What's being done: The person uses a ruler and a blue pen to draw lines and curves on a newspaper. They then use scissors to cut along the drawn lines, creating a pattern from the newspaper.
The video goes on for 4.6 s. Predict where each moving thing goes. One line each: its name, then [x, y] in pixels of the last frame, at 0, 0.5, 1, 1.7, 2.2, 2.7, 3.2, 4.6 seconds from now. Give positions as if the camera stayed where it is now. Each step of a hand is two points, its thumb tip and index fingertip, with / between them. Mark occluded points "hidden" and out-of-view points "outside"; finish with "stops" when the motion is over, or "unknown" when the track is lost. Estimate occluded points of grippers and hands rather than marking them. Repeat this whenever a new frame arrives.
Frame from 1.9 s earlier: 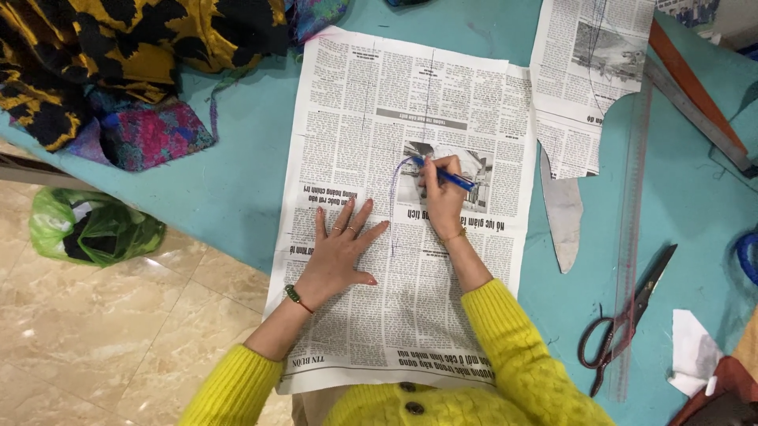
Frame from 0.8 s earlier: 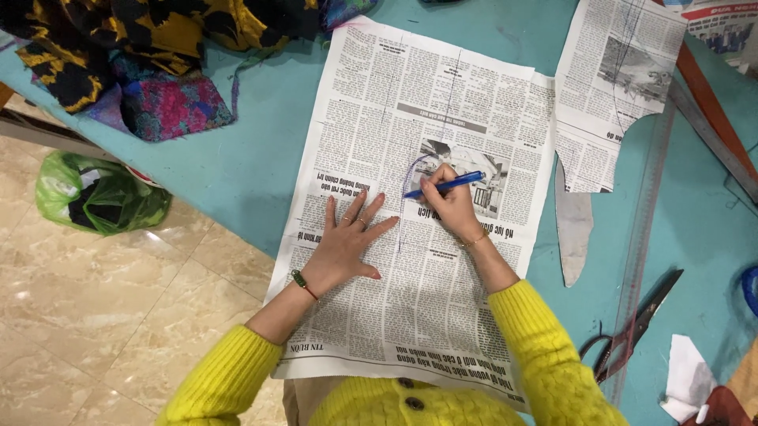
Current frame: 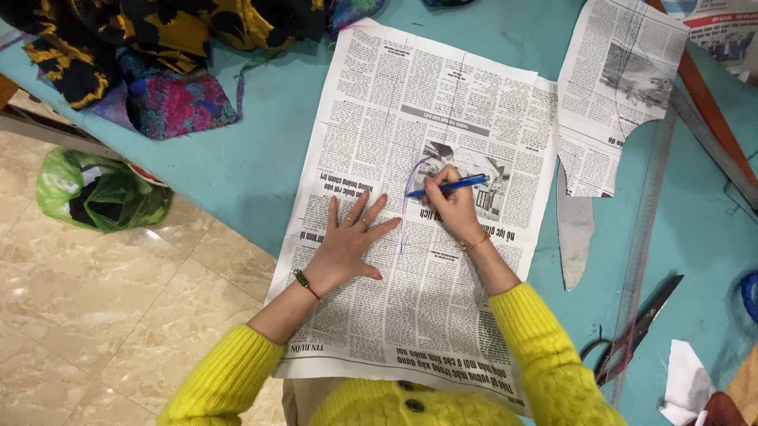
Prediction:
blue pen: [447, 187] [464, 170] [465, 172] [530, 193] [554, 222] [604, 88] [572, 222] [555, 372]
large newspaper sheet: [417, 211] [417, 211] [417, 211] [417, 211] [429, 227] [547, 172] [508, 186] [470, 177]
right hand: [424, 181]/[430, 187] [446, 157]/[448, 164] [450, 156]/[453, 165] [524, 184]/[515, 179] [537, 211]/[549, 213] [593, 55]/[606, 69] [558, 209]/[570, 197] [548, 357]/[559, 361]

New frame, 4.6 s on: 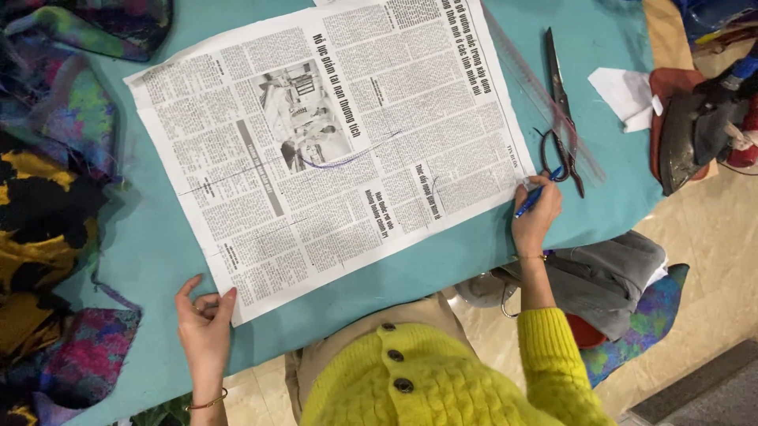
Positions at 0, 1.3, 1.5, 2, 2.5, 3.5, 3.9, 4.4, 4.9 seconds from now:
blue pen: [538, 192] [597, 142] [628, 140] [495, 167] [371, 189] [338, 201] [339, 195] [328, 204] [325, 208]
clear ruler with red markings: [537, 92] [524, 65] [564, 43] [352, 130] [239, 320] [240, 318] [191, 299] [176, 300] [172, 298]
left hand: [231, 292]/[199, 278] [229, 303]/[191, 292] [229, 309]/[196, 299] [257, 316]/[220, 290] [231, 326]/[241, 327] [230, 326]/[238, 322] [181, 311]/[176, 314] [175, 304]/[173, 309] [174, 301]/[168, 306]
right hand: [524, 188]/[532, 182] [564, 138]/[584, 132] [607, 120]/[620, 131] [475, 155]/[481, 169] [378, 170]/[355, 186] [318, 201]/[325, 210] [323, 198]/[328, 203] [309, 210]/[318, 214] [307, 214]/[318, 218]

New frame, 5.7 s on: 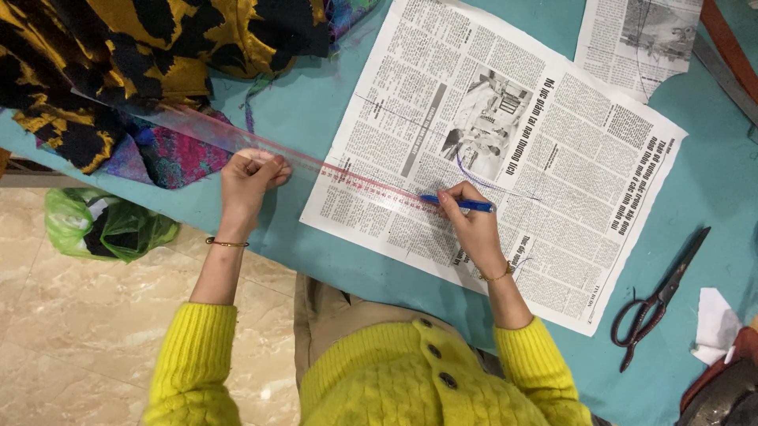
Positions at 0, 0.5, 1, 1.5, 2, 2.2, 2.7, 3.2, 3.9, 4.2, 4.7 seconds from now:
blue pen: [457, 202] [442, 198] [353, 164] [450, 192] [635, 240] [639, 261] [740, 260] [499, 274] [434, 249] [435, 241] [433, 233]
large newspaper sheet: [497, 162] [497, 162] [497, 162] [497, 162] [497, 162] [490, 157] [573, 192] [520, 182] [508, 178] stops
clear ruler with red markings: [275, 154] [276, 158] [286, 164] [287, 161] [282, 197] [289, 205] [195, 178] [301, 96] [283, 105] stops
left hand: [281, 157]/[275, 158] [280, 159]/[275, 160] [279, 159]/[274, 161] [279, 158]/[275, 159] [247, 193]/[252, 192] [252, 199]/[253, 197] [153, 151]/[147, 139] [329, 104]/[346, 84] [353, 150]/[377, 147] stops
right hand: [440, 194]/[441, 203] [425, 193]/[428, 199] [333, 166]/[338, 167] [431, 183]/[424, 186] [599, 225]/[630, 232] [611, 245]/[633, 255] [743, 260]/[749, 255] [510, 268]/[497, 254] [434, 245]/[434, 243] [435, 240]/[436, 233] [430, 233]/[432, 227]

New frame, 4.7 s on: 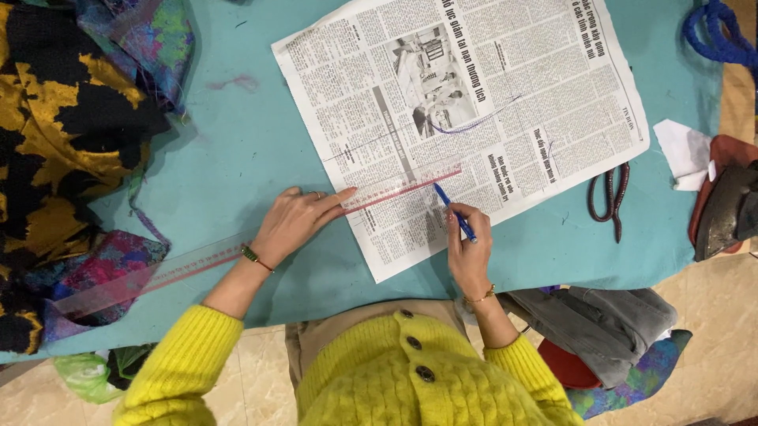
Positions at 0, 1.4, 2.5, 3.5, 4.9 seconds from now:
blue pen: [455, 212] [373, 243] [404, 222] [382, 243] [513, 216]
clear ruler with red markings: [263, 237] [264, 240] [264, 241] [266, 237] [367, 270]
left hand: [341, 211]/[353, 193] [344, 212]/[342, 207] [338, 208]/[354, 188] [338, 210]/[353, 191] [347, 280]/[333, 280]
right hand: [453, 214]/[450, 208] [363, 253]/[361, 246] [397, 226]/[393, 225] [374, 249]/[370, 243] [511, 220]/[499, 216]

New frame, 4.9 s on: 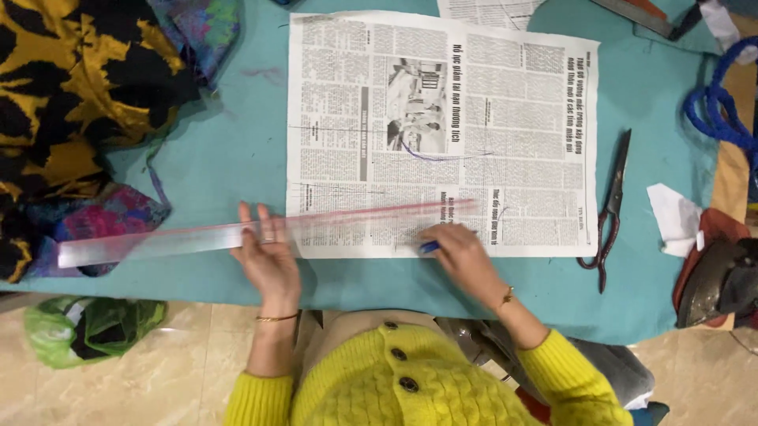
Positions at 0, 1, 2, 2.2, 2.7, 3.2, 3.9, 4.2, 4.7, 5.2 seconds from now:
blue pen: [431, 246] [508, 158] [481, 150] [470, 151] [484, 142] [469, 148] [459, 153] [456, 154] [439, 166] [429, 169]
clear ruler with red markings: [270, 232] [304, 243] [311, 254] [310, 254] [310, 251] [312, 249] [311, 246] [309, 244] [308, 240] [307, 234]
left hand: [244, 230]/[233, 225] [291, 246]/[281, 238] [306, 253]/[289, 251] [306, 252]/[289, 251] [305, 250]/[289, 249] [307, 250]/[291, 247] [305, 248]/[290, 245] [302, 247]/[290, 243] [299, 244]/[288, 239] [296, 237]/[287, 233]
right hand: [429, 249]/[418, 240] [514, 156]/[502, 153] [484, 146]/[477, 147] [472, 145]/[465, 147] [486, 136]/[477, 139] [469, 143]/[463, 145] [461, 151]/[455, 151] [460, 151]/[452, 153] [439, 162]/[433, 164] [430, 167]/[424, 169]

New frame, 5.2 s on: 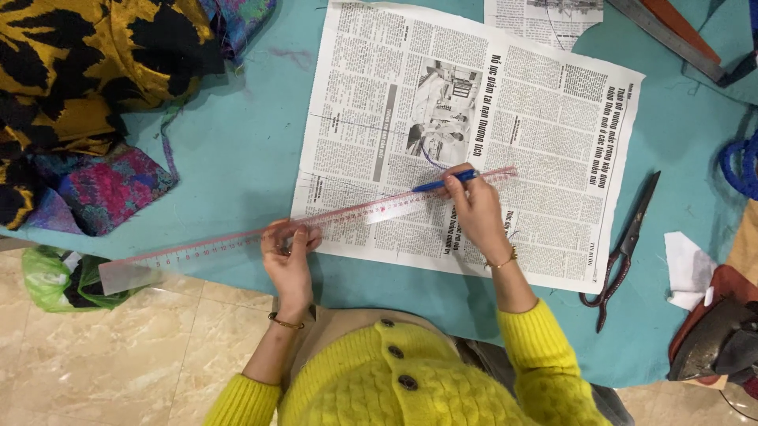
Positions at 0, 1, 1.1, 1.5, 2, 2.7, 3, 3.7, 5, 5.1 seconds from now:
blue pen: [445, 181] [421, 191] [427, 190] [421, 191] [403, 192] [402, 255] [501, 247] [559, 178] [500, 163] [498, 163]
clear ruler with red markings: [310, 226] [307, 213] [305, 210] [303, 204] [303, 197] [311, 214] [332, 226] [308, 243] [308, 250] [308, 254]
left hand: [299, 228]/[291, 222] [296, 211]/[290, 202] [295, 209]/[290, 201] [294, 203]/[287, 197] [294, 195]/[291, 192] [292, 210]/[289, 199] [303, 227]/[296, 225] [298, 246]/[286, 239] [304, 250]/[291, 246] [305, 251]/[293, 247]
right hand: [447, 180]/[440, 181] [426, 188]/[420, 190] [428, 187]/[422, 189] [422, 188]/[417, 191] [407, 190]/[402, 191] [388, 275]/[372, 252] [500, 251]/[491, 236] [574, 180]/[566, 175] [507, 156]/[497, 158] [505, 156]/[495, 157]

